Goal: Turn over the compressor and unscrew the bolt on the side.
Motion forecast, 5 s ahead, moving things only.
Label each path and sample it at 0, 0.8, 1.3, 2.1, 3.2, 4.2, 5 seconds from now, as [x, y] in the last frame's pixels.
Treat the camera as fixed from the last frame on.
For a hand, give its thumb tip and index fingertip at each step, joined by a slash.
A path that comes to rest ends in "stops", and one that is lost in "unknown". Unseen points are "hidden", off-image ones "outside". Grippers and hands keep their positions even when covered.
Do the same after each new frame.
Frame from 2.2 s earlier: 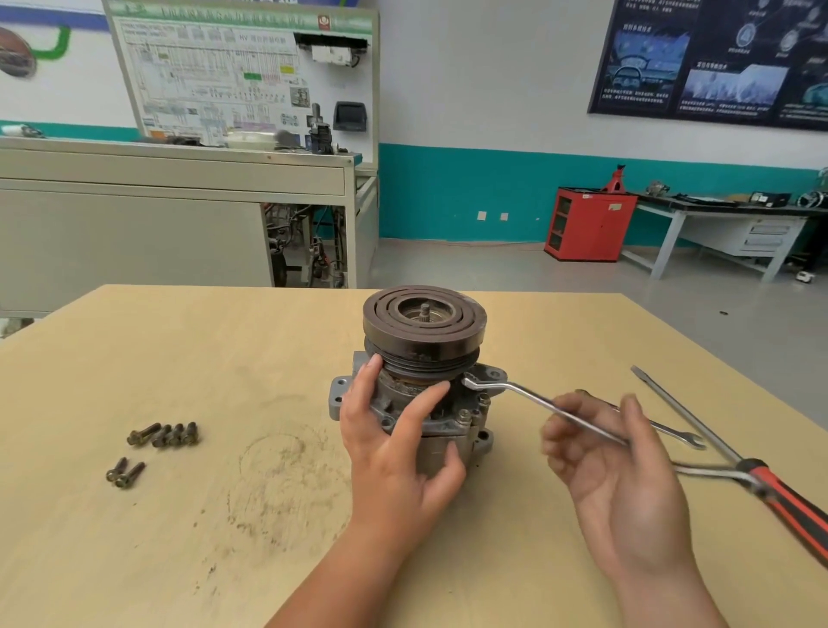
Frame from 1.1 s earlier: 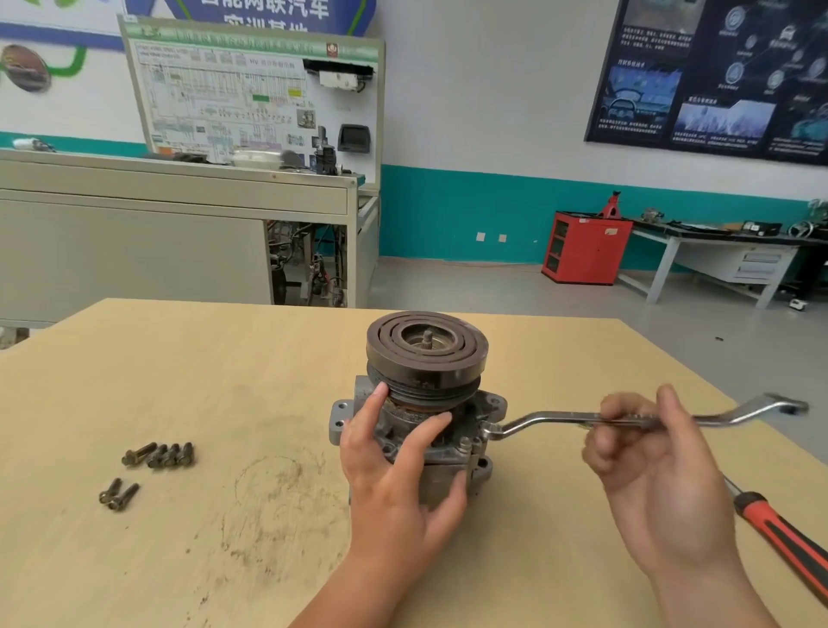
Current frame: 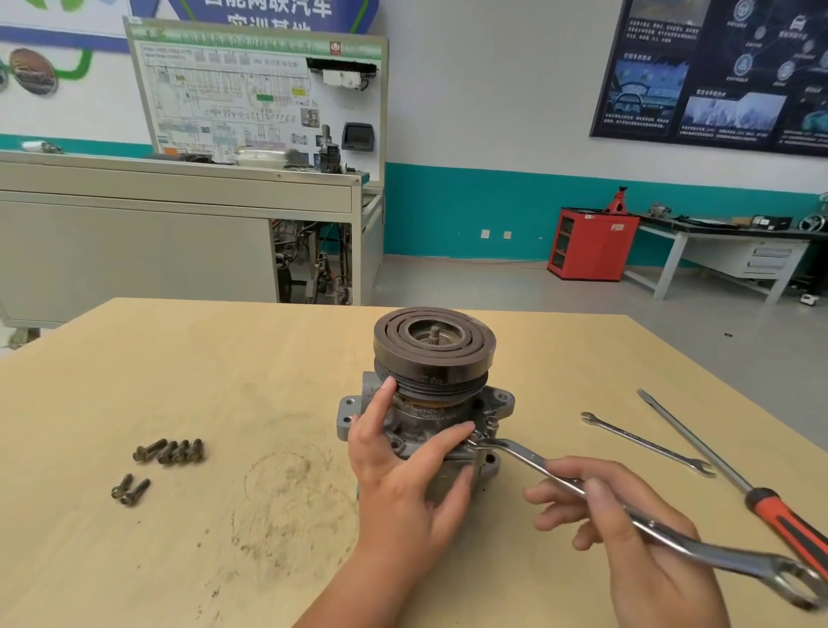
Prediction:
long chrome offset ring wrench: [621, 511] [645, 511] [606, 460] [614, 510] [599, 538] [603, 528] [641, 493]
left hand: [471, 462]/[472, 426] [472, 463]/[468, 417] [471, 461]/[476, 432] [474, 464]/[472, 415] [473, 460]/[469, 411] [471, 458]/[467, 409] [471, 462]/[460, 414]
right hand: [579, 466]/[543, 461] [641, 496]/[584, 474] [609, 441]/[577, 446] [604, 499]/[566, 476] [575, 537]/[543, 514] [590, 525]/[542, 496] [647, 486]/[602, 476]

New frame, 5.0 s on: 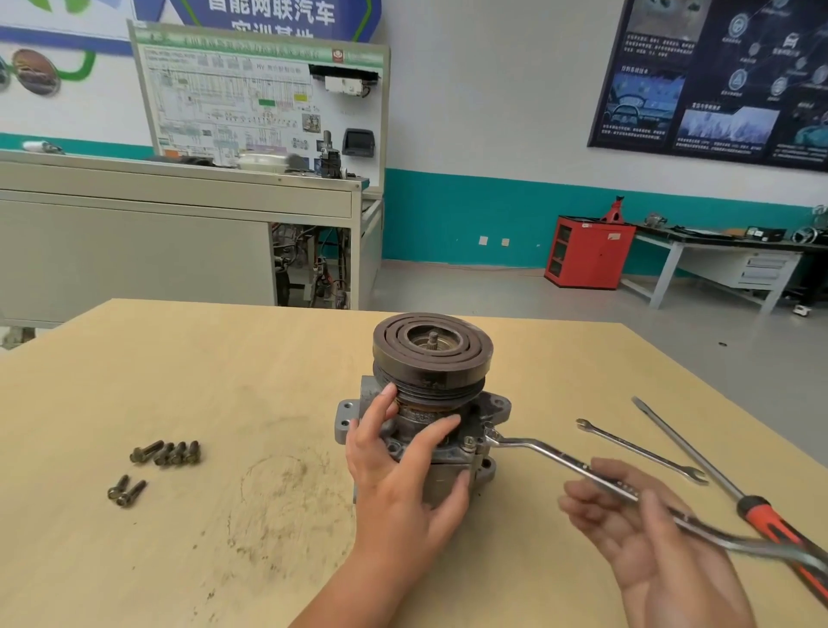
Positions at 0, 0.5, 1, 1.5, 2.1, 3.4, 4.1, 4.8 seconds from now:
long chrome offset ring wrench: [634, 497] [612, 452] [641, 477] [612, 514] [647, 447] [628, 514] [533, 395] [588, 531]
left hand: [467, 466]/[457, 418] [468, 466]/[473, 432] [468, 469]/[457, 418] [471, 467]/[471, 425] [471, 470]/[459, 418] [470, 469]/[457, 416] [474, 470]/[472, 433] [471, 469]/[469, 420]
right hand: [640, 491]/[597, 480] [588, 423]/[554, 435] [643, 464]/[604, 454] [592, 485]/[540, 491] [658, 438]/[607, 432] [589, 513]/[570, 477] [544, 388]/[512, 403] [597, 515]/[523, 485]

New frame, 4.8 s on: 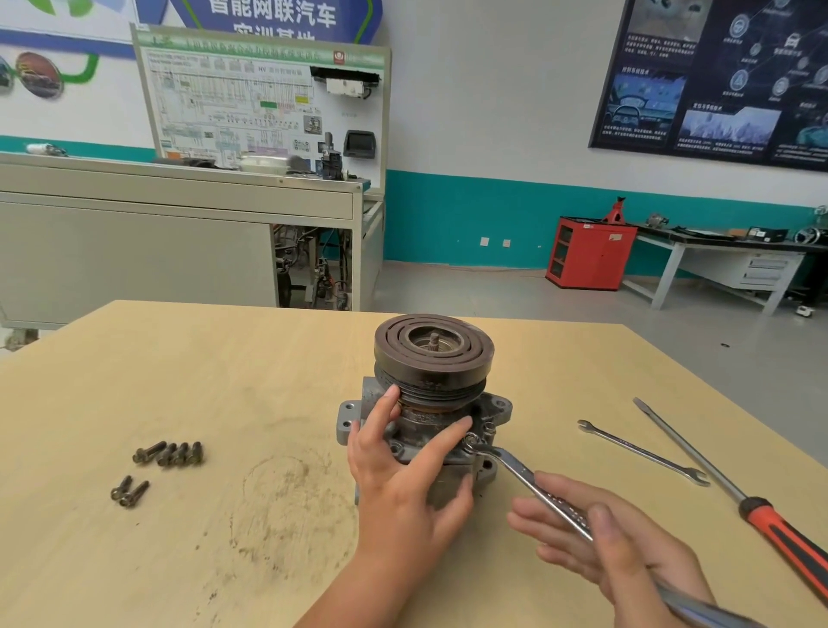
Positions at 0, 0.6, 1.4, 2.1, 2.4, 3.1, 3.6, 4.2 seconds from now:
long chrome offset ring wrench: [589, 531] [626, 413] [532, 397] [586, 525] [540, 395] [598, 525] [590, 380] [600, 518]
right hand: [597, 514]/[524, 485] [640, 385]/[597, 408] [547, 388]/[518, 393] [559, 532]/[521, 489] [555, 387]/[522, 390] [561, 506]/[539, 496] [608, 353]/[583, 368] [637, 595]/[537, 494]

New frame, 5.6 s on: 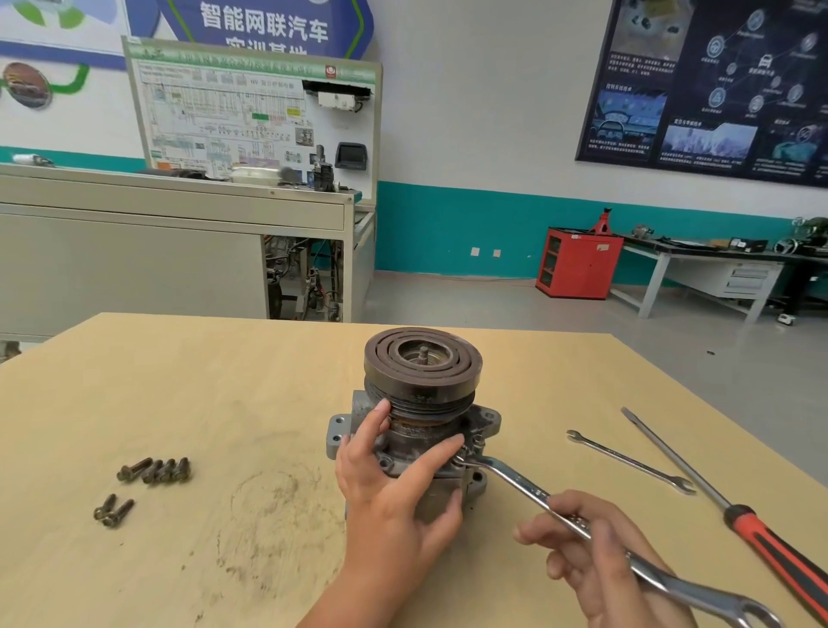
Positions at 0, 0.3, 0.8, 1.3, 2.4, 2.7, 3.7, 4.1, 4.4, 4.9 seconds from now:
long chrome offset ring wrench: [589, 535] [583, 534] [504, 398] [541, 524] [555, 517] [516, 542] [531, 539] [536, 401] [536, 521] [558, 435]
left hand: [464, 487]/[462, 436] [463, 486]/[463, 442] [460, 484]/[451, 433] [433, 462]/[343, 391] [402, 453]/[354, 398] [400, 457]/[358, 402] [449, 488]/[365, 399] [444, 490]/[361, 396] [446, 497]/[361, 397] [446, 497]/[359, 397]
right hand: [576, 511]/[532, 517] [578, 494]/[523, 457] [489, 409]/[489, 419] [501, 478]/[520, 506] [506, 453]/[519, 489] [460, 465]/[464, 502] [466, 461]/[467, 496] [496, 419]/[508, 430] [491, 457]/[503, 493] [492, 434]/[527, 460]

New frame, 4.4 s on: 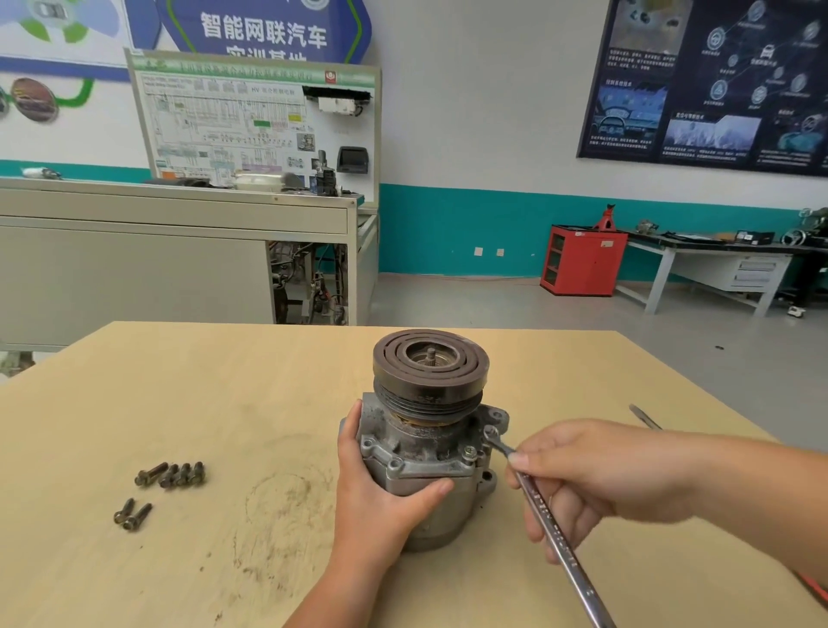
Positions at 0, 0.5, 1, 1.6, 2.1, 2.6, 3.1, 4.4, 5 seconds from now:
long chrome offset ring wrench: [546, 518] [567, 433] [572, 514] [608, 505] [544, 408] [572, 531] [578, 439] [555, 401] [583, 536]
right hand: [500, 456]/[513, 491] [501, 433]/[537, 458] [519, 449]/[529, 481] [495, 440]/[518, 474] [496, 427]/[512, 450] [507, 447]/[517, 485] [497, 435]/[540, 464] [516, 419]/[524, 432] [488, 450]/[502, 486]

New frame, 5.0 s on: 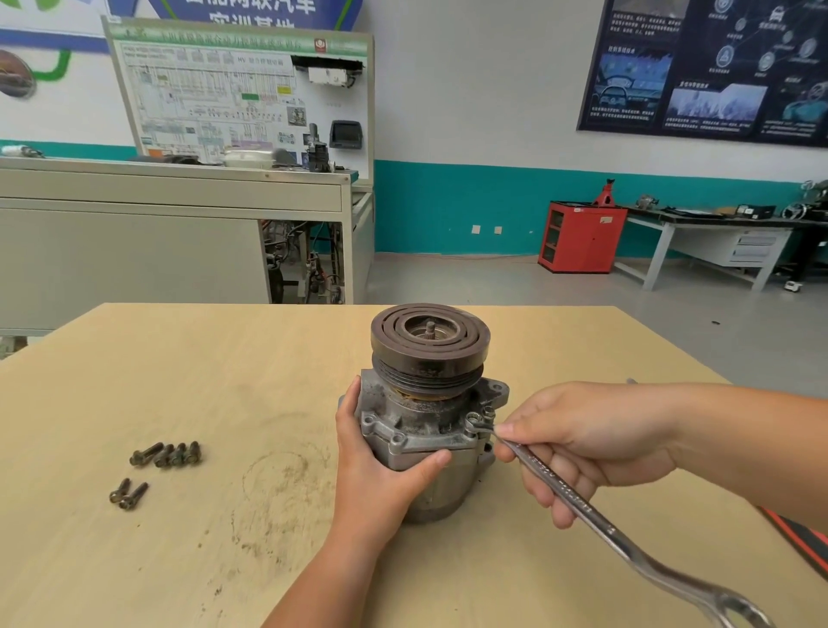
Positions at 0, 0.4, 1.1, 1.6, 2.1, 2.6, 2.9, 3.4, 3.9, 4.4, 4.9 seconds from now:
long chrome offset ring wrench: [582, 508] [610, 453] [587, 503] [549, 368] [603, 464] hidden hidden hidden hidden hidden [540, 467]
short dark hex bolt: [472, 421] [473, 421] [472, 418] [471, 422] [474, 427] [474, 427] [471, 427] [473, 426] [472, 424] [474, 411] [191, 479]
left hand: [454, 466]/[368, 374] [448, 458]/[369, 371] [427, 440]/[367, 372] [427, 436]/[366, 368] [517, 495]/[504, 440] [515, 497]/[518, 445] [510, 503]/[476, 413] [506, 488]/[473, 425] [512, 488]/[467, 410] [516, 487]/[480, 410] [184, 518]/[178, 479]
right hand: [486, 424]/[501, 460] [497, 420]/[533, 445] [496, 423]/[510, 457] [494, 398]/[523, 412] [569, 423]/[556, 435] [515, 397]/[514, 400] [458, 427]/[470, 426] [455, 425]/[461, 425] [455, 420]/[469, 418] [471, 406]/[460, 411] [191, 485]/[191, 477]

